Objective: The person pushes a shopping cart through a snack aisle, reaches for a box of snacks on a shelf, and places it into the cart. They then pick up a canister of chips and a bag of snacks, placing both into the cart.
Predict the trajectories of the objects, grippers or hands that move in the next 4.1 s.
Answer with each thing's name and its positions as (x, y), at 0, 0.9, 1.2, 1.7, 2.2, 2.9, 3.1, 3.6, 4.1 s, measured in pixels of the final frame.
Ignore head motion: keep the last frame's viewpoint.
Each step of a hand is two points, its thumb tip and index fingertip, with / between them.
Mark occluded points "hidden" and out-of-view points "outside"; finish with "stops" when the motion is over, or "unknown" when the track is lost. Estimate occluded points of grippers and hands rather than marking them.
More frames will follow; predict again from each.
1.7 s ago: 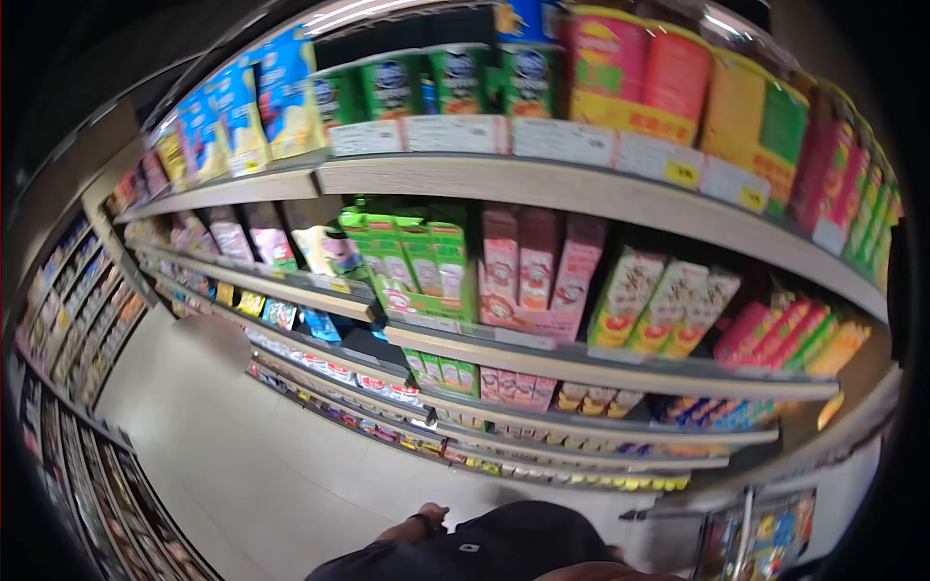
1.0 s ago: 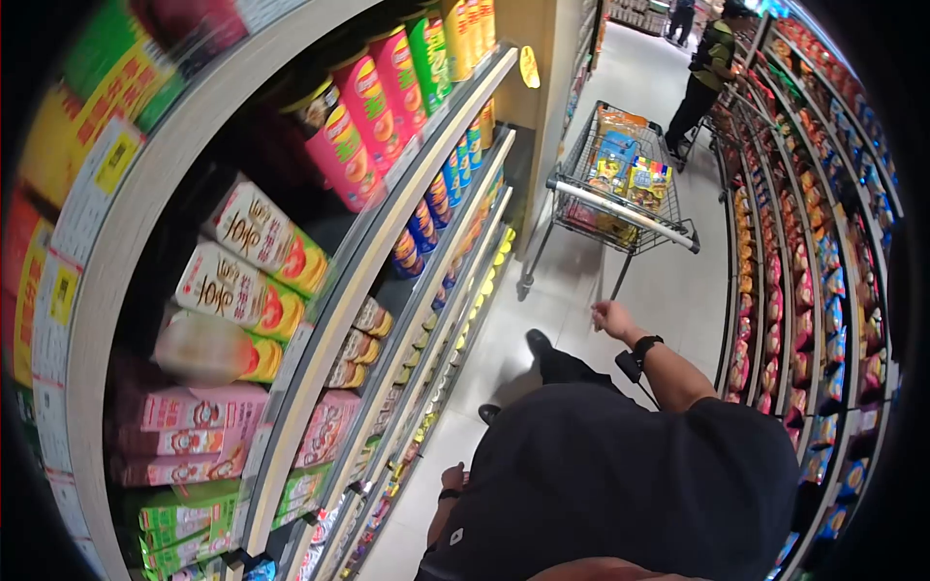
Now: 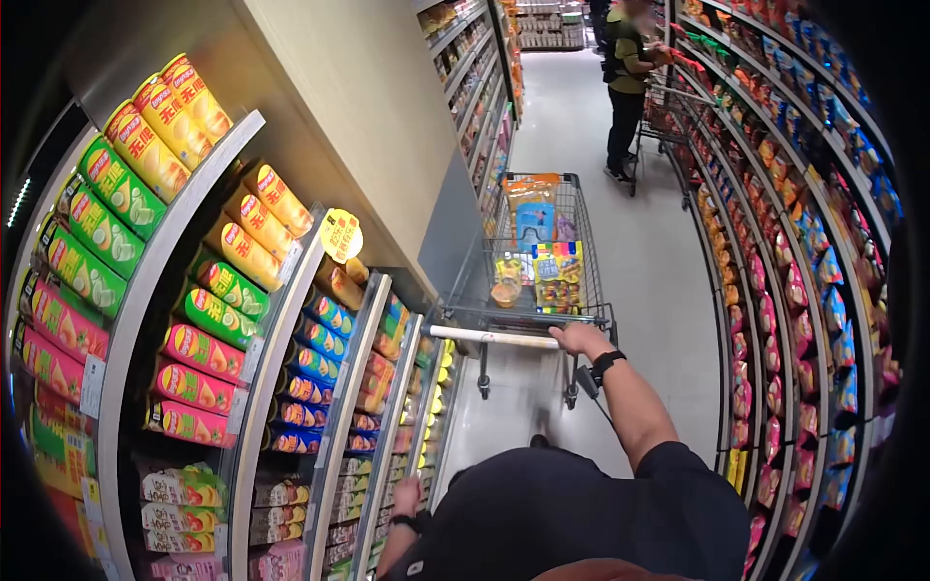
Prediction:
metal shopping cart: (535, 261) (544, 271) (543, 254) (541, 216) (541, 197) (553, 179) (555, 176) (561, 184) (555, 198)
left hand: (417, 478)/(420, 489) (474, 338)/(459, 328) (479, 322)/(466, 313) (490, 270)/(480, 268) (494, 241)/(486, 241) (508, 223)/(500, 225) (512, 219)/(504, 221) (520, 210)/(510, 211) (499, 313)/(490, 330)
right hand: (549, 330)/(568, 345) (594, 354)/(600, 352) (597, 332)/(603, 338) (606, 277)/(610, 282) (603, 248)/(609, 254) (609, 218)/(615, 224) (612, 212)/(617, 218) (612, 197)/(618, 204) (612, 196)/(621, 201)

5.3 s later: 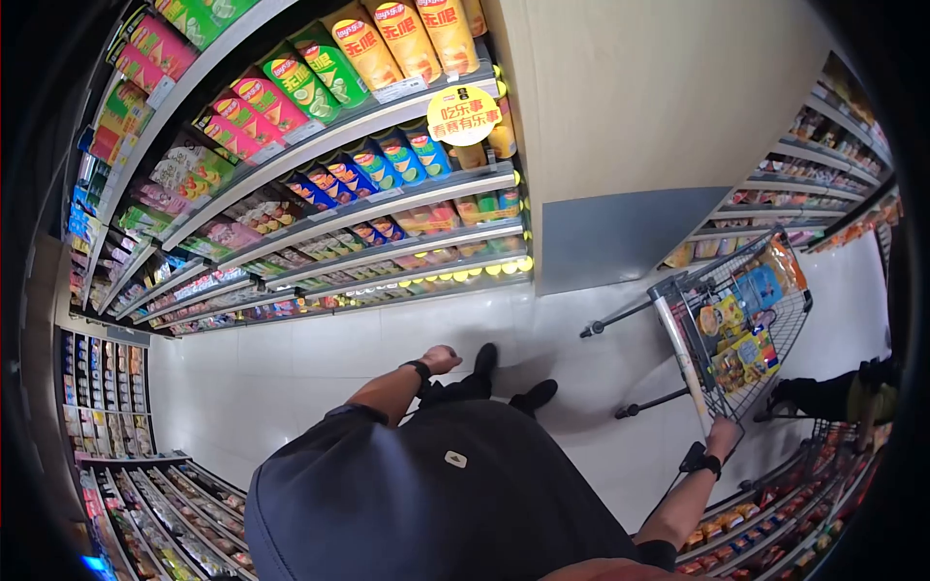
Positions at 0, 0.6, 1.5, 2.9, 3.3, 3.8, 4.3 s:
metal shopping cart: (729, 327) (711, 346) (653, 368) (639, 368) (638, 364) (645, 371) (637, 383)
left hand: (461, 360)/(454, 360) (404, 378)/(402, 381) (351, 418)/(356, 424) (347, 438)/(353, 444) (355, 442)/(357, 443) (360, 457)/(356, 450) (352, 454)/(351, 451)
right hand: (719, 413)/(717, 424) (696, 417)/(695, 428) (631, 428)/(635, 435) (621, 407)/(627, 414) (615, 407)/(622, 413) (611, 402)/(615, 407) (601, 415)/(602, 419)

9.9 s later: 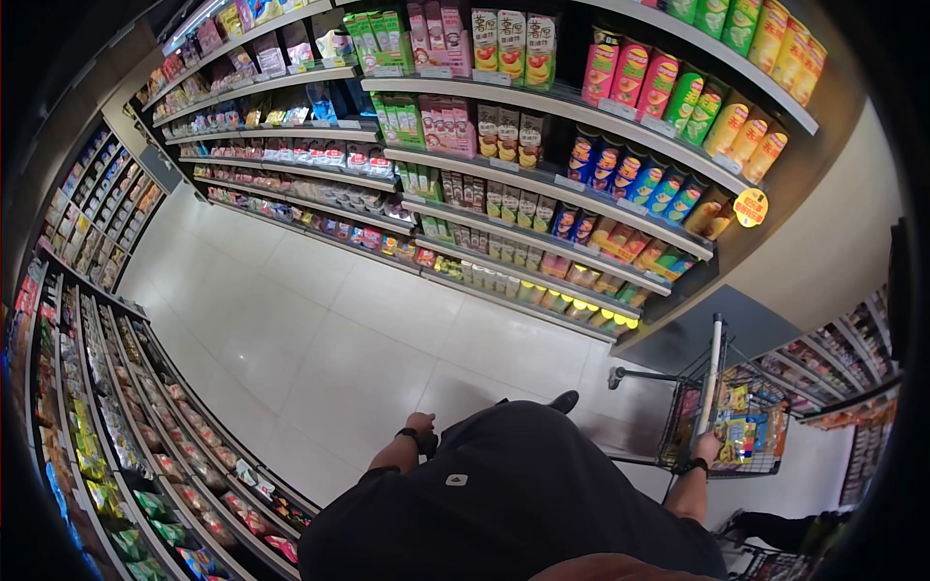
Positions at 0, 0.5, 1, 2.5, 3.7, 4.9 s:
metal shopping cart: (729, 417) (733, 415) (746, 417) (770, 424) (773, 411) (774, 424)
left hand: (436, 417)/(430, 421) (434, 423)/(429, 427) (451, 415)/(447, 420) (726, 339)/(723, 325) (734, 375)/(734, 375) (734, 394)/(735, 389)
right hand: (709, 431)/(705, 438) (710, 436)/(708, 442) (723, 431)/(719, 439) (735, 460)/(729, 465) (741, 483)/(740, 488) (749, 487)/(746, 490)

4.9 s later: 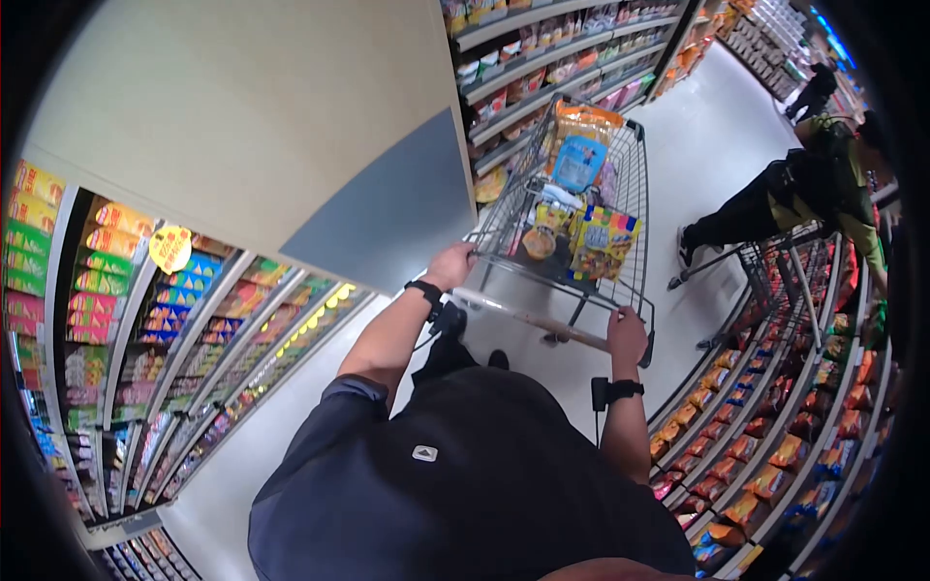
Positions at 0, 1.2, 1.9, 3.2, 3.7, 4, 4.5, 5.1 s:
metal shopping cart: (574, 218) (540, 328) (546, 341) (547, 366) (531, 380) (525, 378) (495, 392) (435, 411)
left hand: (474, 260)/(475, 247) (459, 387)/(458, 383) (487, 447)/(488, 438) (543, 470)/(539, 460) (552, 475)/(544, 469) (558, 473)/(548, 468) (546, 477)/(535, 473) (520, 478)/(510, 476)
right hand: (616, 312)/(621, 311) (612, 386)/(616, 380) (640, 387)/(642, 376) (643, 338)/(642, 330) (634, 332)/(631, 323) (629, 326)/(625, 316) (602, 322)/(598, 313) (540, 314)/(538, 307)

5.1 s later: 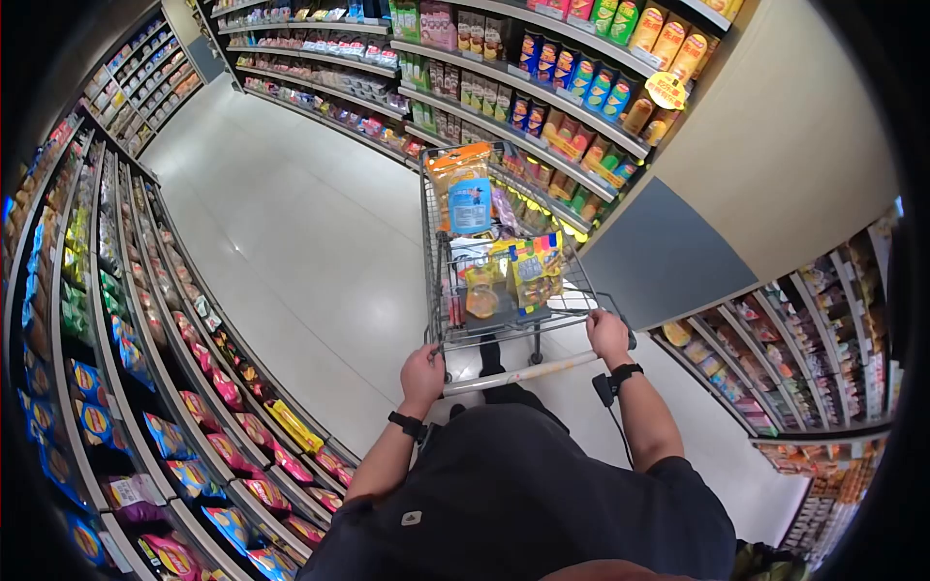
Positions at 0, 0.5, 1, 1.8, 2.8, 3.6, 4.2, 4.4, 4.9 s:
metal shopping cart: (491, 254) (471, 202) (448, 177) (399, 131) (370, 123) (363, 117) stops
dark blue chip canister: (529, 52) (529, 52) (529, 52) (529, 52) hidden (519, 49) (522, 50) (518, 52) (510, 46)
left hand: (439, 356)/(436, 348) (410, 312)/(414, 309) (392, 284)/(396, 282) (370, 225)/(373, 225) (363, 194)/(351, 198) (362, 188)/(351, 193) stops
right hand: (590, 318)/(592, 318) (573, 238)/(573, 239) (536, 213)/(539, 216) (483, 143)/(487, 148) (519, 48)/(523, 34) (522, 43)/(527, 35) (519, 40)/(527, 35) (514, 40)/(523, 34) (501, 43)/(506, 32)

